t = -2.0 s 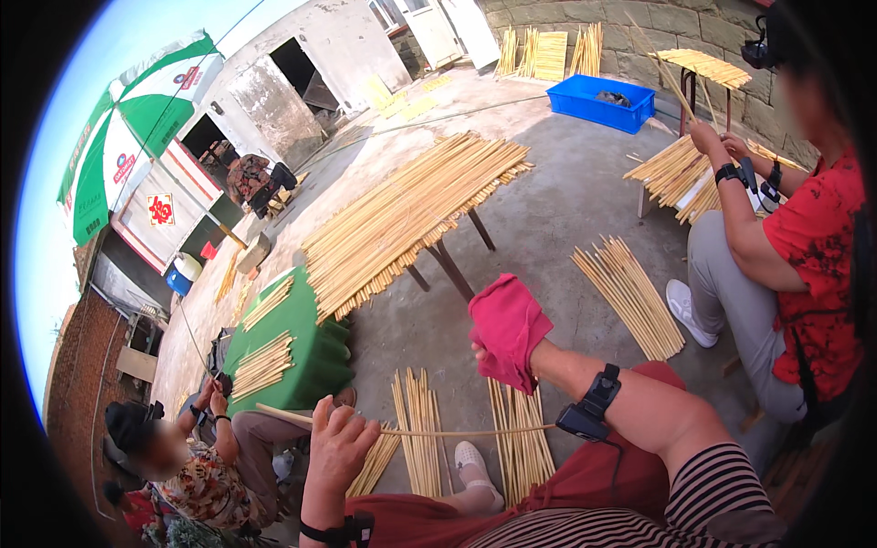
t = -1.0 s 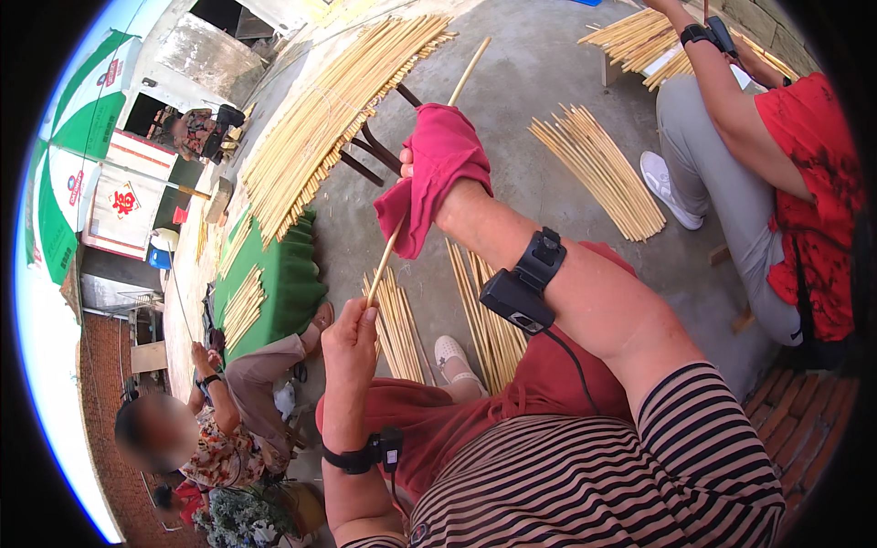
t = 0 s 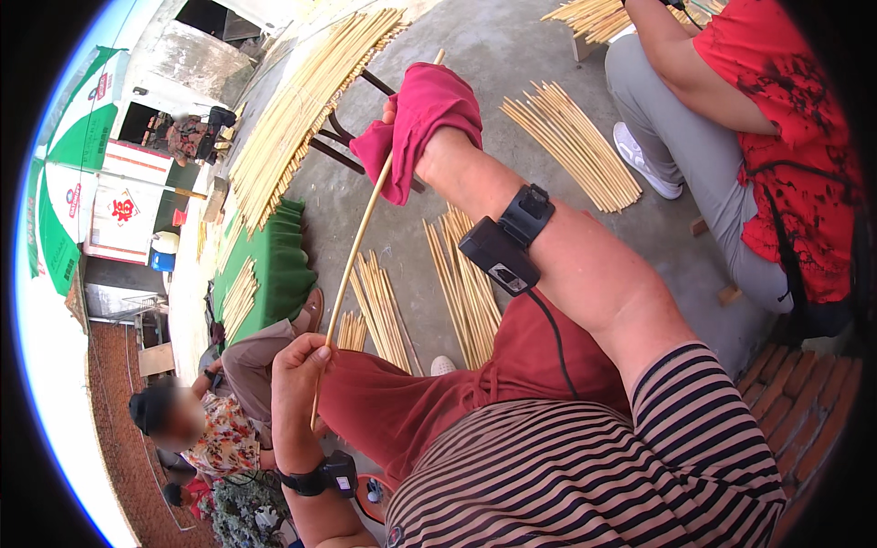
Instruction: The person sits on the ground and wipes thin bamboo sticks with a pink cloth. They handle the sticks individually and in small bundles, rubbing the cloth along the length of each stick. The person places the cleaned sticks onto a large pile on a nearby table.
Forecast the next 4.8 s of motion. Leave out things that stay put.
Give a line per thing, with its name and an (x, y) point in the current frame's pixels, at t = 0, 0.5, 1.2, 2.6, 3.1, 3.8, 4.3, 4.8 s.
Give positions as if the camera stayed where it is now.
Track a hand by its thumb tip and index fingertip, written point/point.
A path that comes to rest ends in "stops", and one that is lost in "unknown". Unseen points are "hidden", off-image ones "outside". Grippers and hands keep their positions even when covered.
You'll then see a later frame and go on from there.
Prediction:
pink cloth: (422, 121) (434, 144) (452, 125) (437, 173) (426, 178) (409, 221) (393, 218) (373, 248)
thin bamboo stick: (364, 226) (399, 243) (246, 231) hidden hidden hidden hidden hidden
brown-mottled bamboo stick: (403, 323) (403, 323) (403, 323) (403, 323) (403, 323) (394, 324) (344, 301) (330, 216)
left hand: (329, 348)/(335, 346) (386, 301)/(386, 302) (317, 290)/(320, 288) (348, 253)/(352, 248) (396, 390)/(397, 387) (433, 376)/(433, 376) (382, 364)/(386, 362) (355, 318)/(369, 315)
right hand: (412, 83)/(400, 103) (423, 101)/(420, 113) (436, 81)/(429, 93) (403, 98)/(404, 114) (387, 139)/(398, 154) (382, 196)/(390, 205) (368, 197)/(370, 202) (344, 261)/(342, 250)

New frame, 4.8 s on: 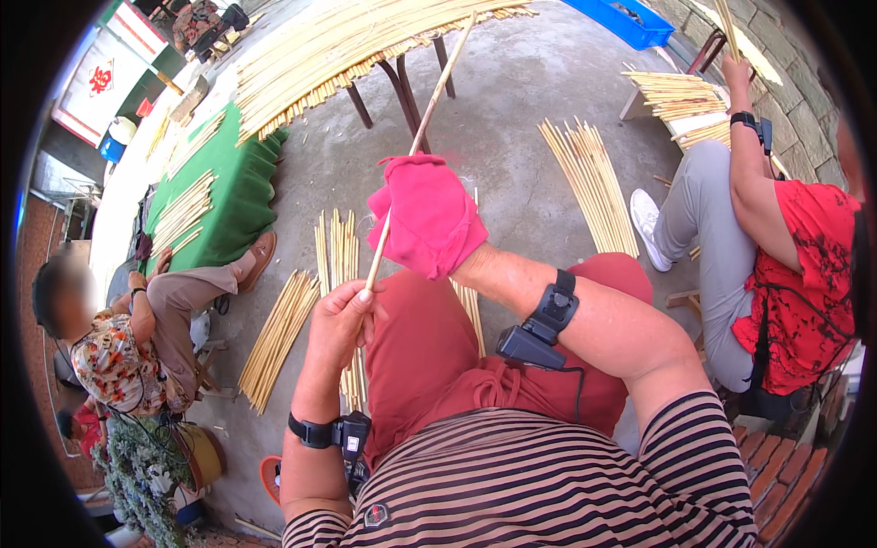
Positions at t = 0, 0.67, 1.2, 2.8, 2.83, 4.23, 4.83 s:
pink cloth: (428, 215) (469, 182) (493, 155) (462, 197) (472, 195) (513, 178) (465, 233)
brown-mottled bamboo stick: (412, 155) (510, 174) (514, 207) (552, 232) (558, 235) (463, 233) (495, 179)
left hand: (365, 290)/(380, 290) (373, 312)/(377, 304) (332, 327)/(334, 322) (353, 342)/(362, 349) (349, 349)/(358, 356) (323, 356)/(322, 353) (425, 292)/(432, 292)
right hand: (385, 216)/(385, 202) (444, 155)/(437, 177) (477, 120)/(462, 136) (431, 207)/(436, 214) (438, 199)/(443, 207) (480, 153)/(482, 147) (451, 210)/(439, 204)

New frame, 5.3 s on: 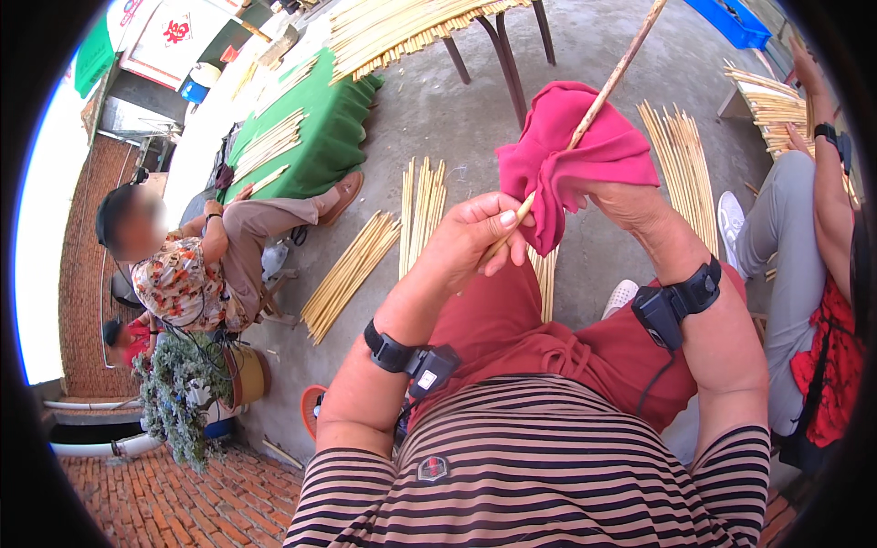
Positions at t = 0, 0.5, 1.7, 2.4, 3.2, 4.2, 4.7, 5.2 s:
pink cloth: (569, 153) (619, 136) (568, 195) (638, 131) (623, 138) (602, 157) (627, 136) (619, 150)
brown-mottled bamboo stick: (578, 134) (552, 169) (459, 182) (538, 140) (520, 172) (530, 181) (505, 188) (434, 216)
left hand: (516, 210)/(528, 218) (444, 280)/(455, 287) (517, 170)/(510, 155) (430, 204)/(430, 185) (415, 272)/(415, 273) (444, 281)/(446, 276) (407, 296)/(414, 298) (407, 289)/(433, 284)
right hand: (556, 165)/(552, 162) (597, 126)/(594, 127) (564, 160)/(550, 160) (626, 101)/(618, 96) (599, 119)/(600, 104) (579, 142)/(576, 126) (634, 100)/(627, 90) (622, 116)/(611, 108)

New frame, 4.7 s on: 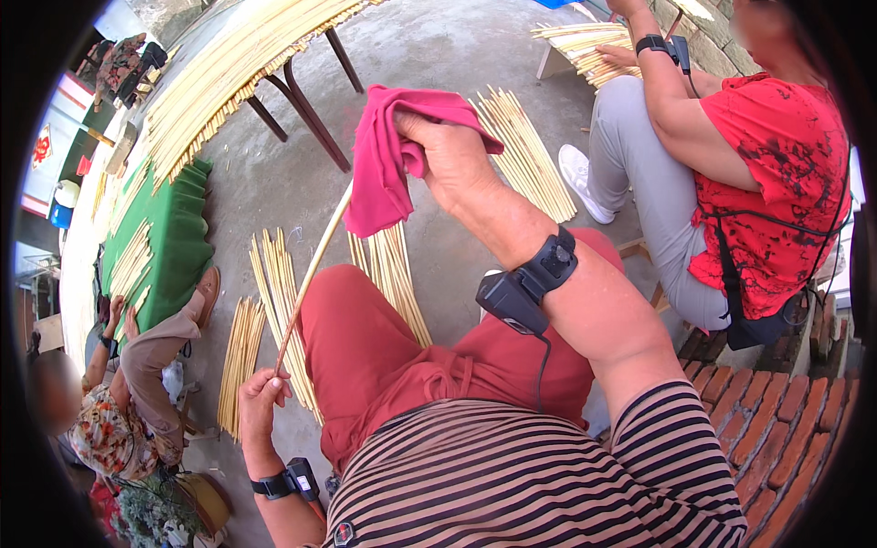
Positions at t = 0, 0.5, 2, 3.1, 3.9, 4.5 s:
pink cloth: (400, 148) (401, 164) (404, 184) (436, 153) (401, 113) (393, 125)
brown-mottled bamboo stick: (326, 240) (266, 296) (314, 293) (374, 255) hidden hidden
left hand: (278, 377)/(287, 377) (270, 373)/(293, 358) (295, 310)/(303, 259) (390, 257)/(384, 268) (335, 226)/(339, 222) unknown
right hand: (396, 109)/(388, 101) (391, 130)/(382, 126) (407, 133)/(399, 133) (473, 71)/(448, 66) (420, 74)/(404, 75) (397, 86)/(382, 87)

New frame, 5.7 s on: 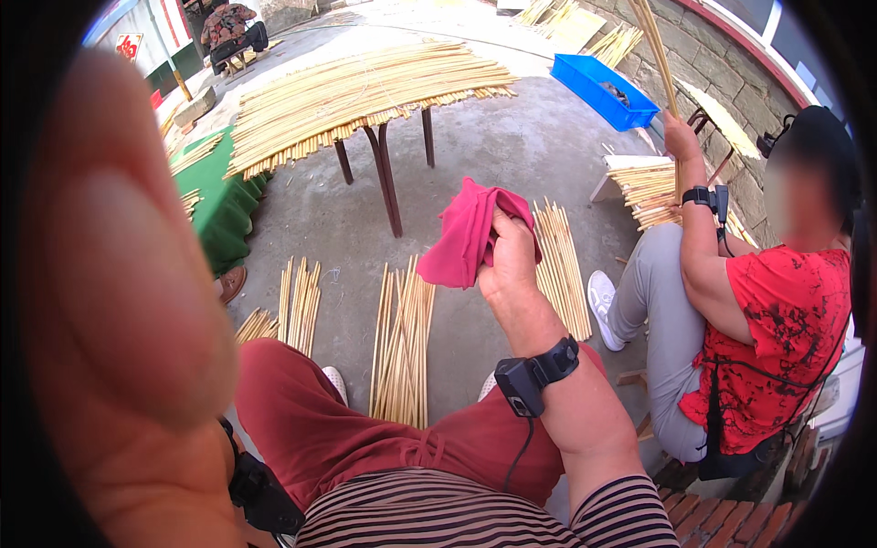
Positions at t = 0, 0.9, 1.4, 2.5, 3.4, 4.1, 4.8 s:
pink cloth: (470, 233) (478, 241) (488, 245) (486, 229) (573, 265) (579, 266) (563, 250)
tied bamboo stick mat: (356, 93) (356, 93) (360, 102) (361, 179) (352, 191) stops
small dark-legged table: (381, 151) (381, 151) (384, 146) (385, 258) (383, 296) (362, 279) (366, 293)
left hand: (436, 500)/(274, 8) (378, 147)/(360, 146) (374, 130)/(374, 126) (359, 217)/(364, 211) (407, 333)/(396, 325) (406, 306)/(400, 308) (394, 317)/(388, 311)
right hand: (495, 197)/(480, 192) (506, 214)/(492, 208) (519, 220)/(503, 214) (517, 195)/(503, 186) (608, 244)/(591, 229) (620, 248)/(603, 234) (600, 225)/(584, 210)

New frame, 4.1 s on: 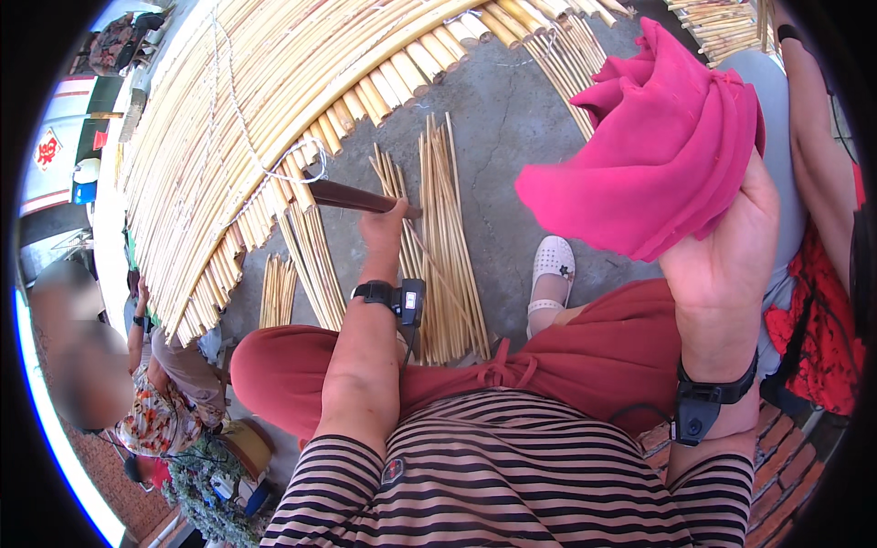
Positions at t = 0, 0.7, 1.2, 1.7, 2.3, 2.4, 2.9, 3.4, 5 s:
pink cloth: (651, 151) (613, 119) (646, 132) (607, 140) (608, 100) (612, 105) (432, 375) (417, 330) (508, 245)
tied bamboo stick mat: (254, 96) (254, 96) (254, 96) (254, 96) (254, 96) (254, 96) (254, 96) (254, 96) (209, 169)
small dark-legged table: (336, 196) (345, 213) hidden hidden (310, 254) (310, 254) (310, 254) (310, 254) hidden
small bundle of bamboo sticks: (406, 240) (406, 240) (389, 255) (377, 266) (256, 387) (234, 416) (182, 524) (167, 418) (89, 386)
left hand: (404, 200)/(398, 203) (397, 213)/(388, 208) (400, 241)/(383, 243) (382, 252)/(379, 252) (261, 320)/(267, 322) (239, 340)/(246, 342) (129, 466)/(129, 458) (156, 318)/(156, 315) (144, 336)/(137, 333)
right hand: (730, 121)/(697, 85) (688, 66)/(646, 30) (734, 98)/(698, 73) (661, 99)/(615, 74) (705, 51)/(662, 6) (715, 62)/(667, 2) (436, 391)/(427, 364) (359, 301)/(354, 256) (454, 163)/(455, 172)

